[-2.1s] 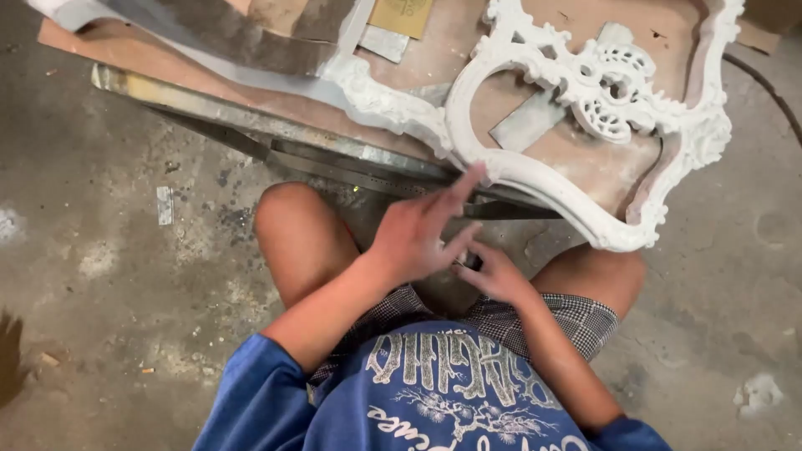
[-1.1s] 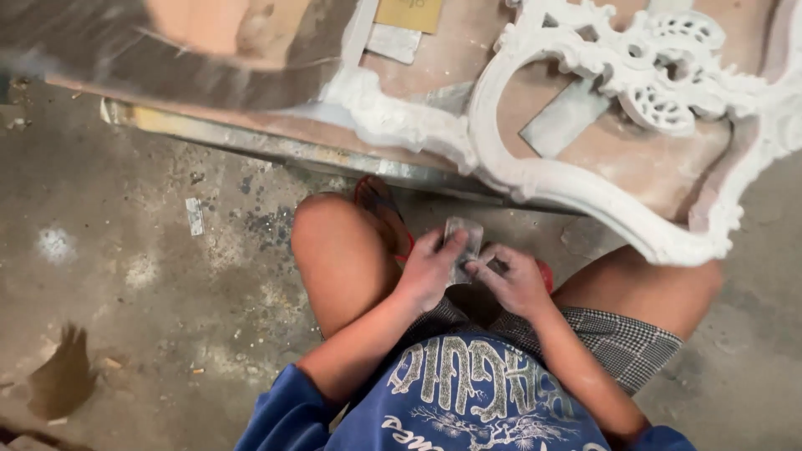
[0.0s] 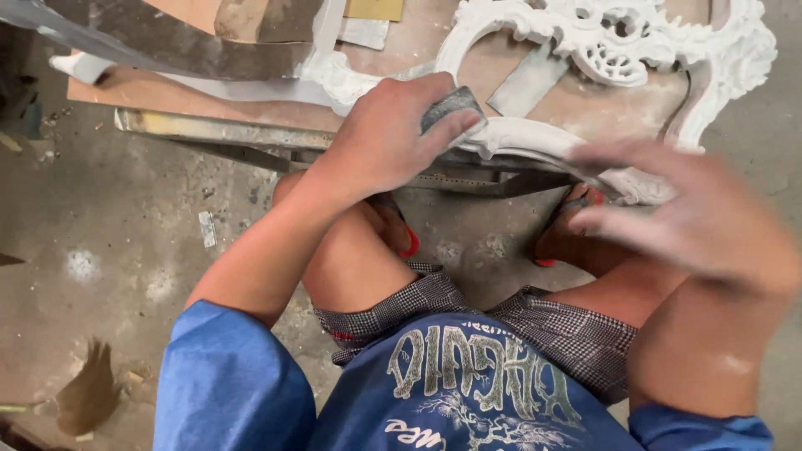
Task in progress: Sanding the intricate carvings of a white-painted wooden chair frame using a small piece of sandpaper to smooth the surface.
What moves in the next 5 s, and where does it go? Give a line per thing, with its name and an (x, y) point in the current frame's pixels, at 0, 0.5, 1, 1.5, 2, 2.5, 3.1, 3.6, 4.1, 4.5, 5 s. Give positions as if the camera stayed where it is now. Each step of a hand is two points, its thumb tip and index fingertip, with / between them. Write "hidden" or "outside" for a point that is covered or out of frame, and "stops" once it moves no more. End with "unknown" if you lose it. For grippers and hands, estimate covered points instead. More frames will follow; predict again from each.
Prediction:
small folded gray sandpaper: (451, 113) (464, 118) (460, 125) (458, 133) (467, 122) (490, 127) (466, 137) (470, 128) (477, 117) (471, 119) (466, 112)
left hand: (470, 117)/(440, 119) (489, 137)/(437, 121) (482, 142)/(431, 132) (487, 144)/(440, 148) (497, 137)/(443, 133) (510, 123)/(470, 130) (491, 141)/(456, 143) (494, 138)/(472, 119) (504, 136)/(471, 102) (498, 139)/(482, 88) (495, 131)/(487, 84)
right hand: (581, 227)/(574, 161) (632, 72)/(659, 39) (625, 68)/(649, 40) (620, 70)/(644, 43) (616, 77)/(644, 46) (616, 78)/(642, 49) stops

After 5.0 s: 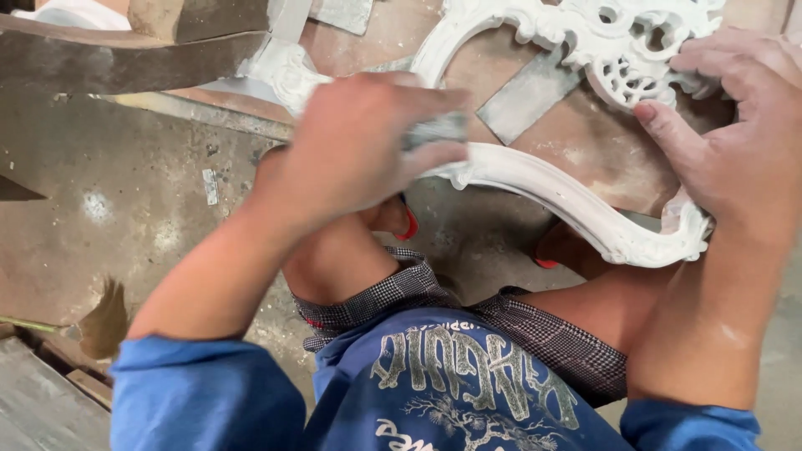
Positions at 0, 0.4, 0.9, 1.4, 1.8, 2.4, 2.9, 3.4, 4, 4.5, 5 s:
small folded gray sandpaper: (435, 130) (458, 126) (386, 143) (404, 126) (371, 162) (419, 149) (437, 157) (410, 166) (451, 168) (401, 180) (422, 179)
left hand: (466, 157)/(464, 98) (479, 154)/(451, 99) (399, 170)/(394, 96) (412, 196)/(392, 125) (391, 153)/(438, 127) (406, 172)/(447, 146) (423, 175)/(454, 160) (404, 193)/(408, 167) (427, 195)/(450, 163) (395, 181)/(424, 165) (412, 177)/(440, 159)

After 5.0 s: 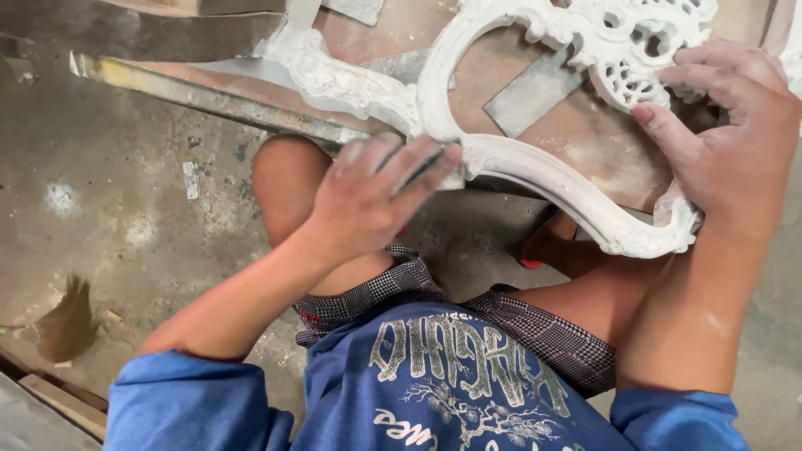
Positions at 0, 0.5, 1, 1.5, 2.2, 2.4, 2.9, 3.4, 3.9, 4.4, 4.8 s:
small folded gray sandpaper: (432, 167) (431, 206) (526, 242) (541, 146) (455, 161) (463, 160) (456, 168) (439, 146) (450, 125) (457, 118) (457, 115)
left hand: (421, 166)/(452, 147) (434, 210)/(455, 188) (498, 262)/(508, 233) (401, 164)/(398, 129) (414, 74)/(442, 25) (409, 79)/(443, 28) (407, 76)/(443, 27) (403, 65)/outside (378, 48)/outside (373, 46)/outside (399, 65)/(444, 0)
right hand: (634, 103)/(663, 76) (660, 108)/(687, 79) (553, 274)/(554, 247) (516, 155)/(514, 129) (437, 203)/(437, 153) (457, 177)/(436, 148) (446, 181)/(434, 155) (452, 150)/(433, 134) (455, 103)/(452, 56) (439, 109)/(462, 58) (441, 110)/(458, 89)

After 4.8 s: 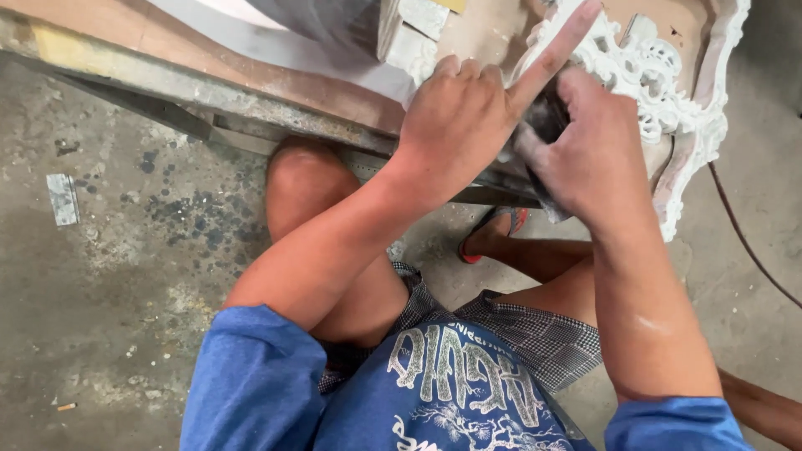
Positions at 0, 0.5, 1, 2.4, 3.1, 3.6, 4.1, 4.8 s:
small folded gray sandpaper: (544, 138) (594, 177) (552, 139) (650, 154) (617, 215) (605, 165) (558, 126) (538, 116)
left hand: (475, 85)/(571, 37) (469, 77)/(586, 31) (476, 70)/(589, 40) (599, 198)/(618, 138) (575, 221)/(592, 193) (561, 155)/(559, 141) (478, 152)/(505, 87) (484, 103)/(512, 61)
right hand: (526, 132)/(547, 114) (564, 157)/(567, 128) (533, 137)/(558, 136) (668, 165)/(706, 139) (585, 226)/(572, 209) (565, 171)/(564, 176) (540, 131)/(567, 158) (525, 129)/(536, 136)

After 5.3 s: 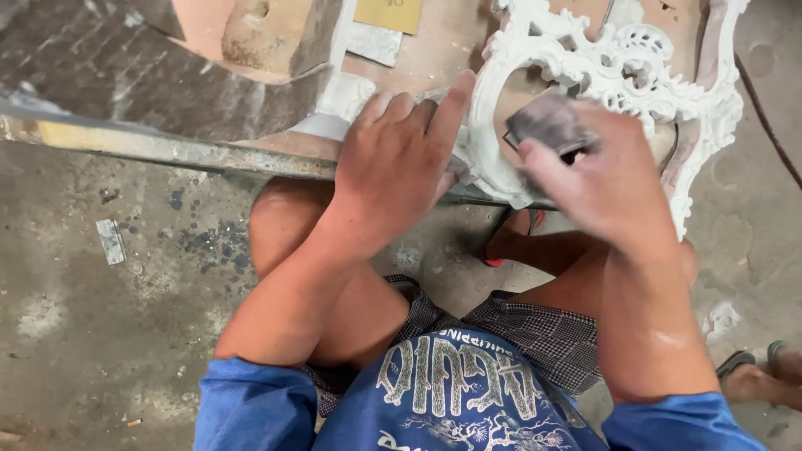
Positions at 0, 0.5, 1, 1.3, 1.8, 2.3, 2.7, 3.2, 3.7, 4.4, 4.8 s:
small folded gray sandpaper: (548, 128) (505, 147) (498, 136) (509, 159) (547, 132) (503, 148) (507, 163) (641, 110) (706, 113) (543, 124) (500, 117)
left hand: (437, 158)/(465, 75) (426, 129)/(471, 68) (425, 135)/(472, 59) (416, 142)/(471, 60) (439, 171)/(475, 56) (432, 108)/(490, 57) (429, 92)/(498, 53) (464, 198)/(493, 104) (619, 177)/(630, 86) (542, 150)/(545, 125) (478, 148)/(488, 156)
right hand: (532, 142)/(547, 167) (500, 164)/(526, 182) (490, 149)/(500, 161) (490, 154)/(505, 185) (529, 146)/(522, 135) (487, 168)/(493, 147) (488, 172)/(491, 157) (583, 118)/(592, 102) (712, 135)/(665, 114) (691, 85)/(681, 52) (686, 84)/(670, 60)

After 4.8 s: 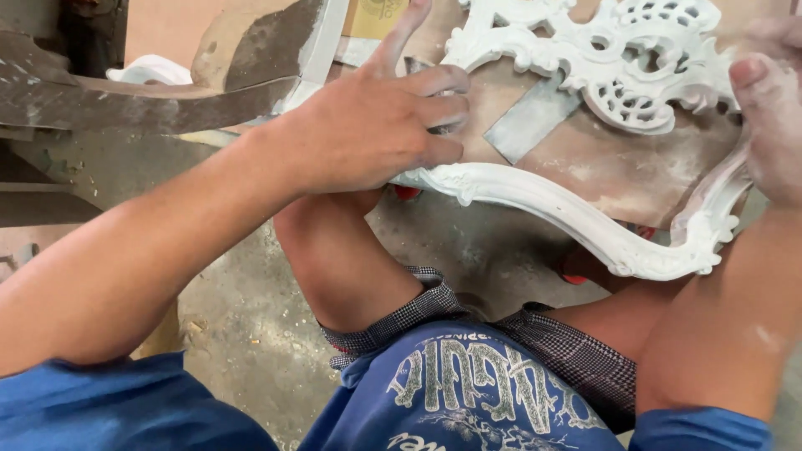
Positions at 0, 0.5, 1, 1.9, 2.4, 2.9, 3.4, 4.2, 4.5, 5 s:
small folded gray sandpaper: (444, 113) (461, 127) (446, 154) (459, 148) (452, 145) (438, 120) (445, 97) (434, 126) (443, 137) (443, 137)
left hand: (419, 143)/(434, 151) (423, 149)/(415, 142) (420, 173)/(405, 178) (440, 175)/(431, 176) (417, 197)/(458, 146) (404, 171)/(426, 127) (429, 150)/(406, 142) (437, 150)/(421, 137) (439, 156)/(420, 139) (433, 156)/(422, 141)
right hand: (743, 61)/(748, 28) (703, 65)/(732, 38) (678, 79)/(708, 46) (673, 77)/(707, 33) (554, 113)/(584, 90) (590, 105)/(528, 92) (764, 123)/(728, 104) (760, 119)/(728, 112) (756, 121)/(738, 117) (767, 123)/(757, 116)

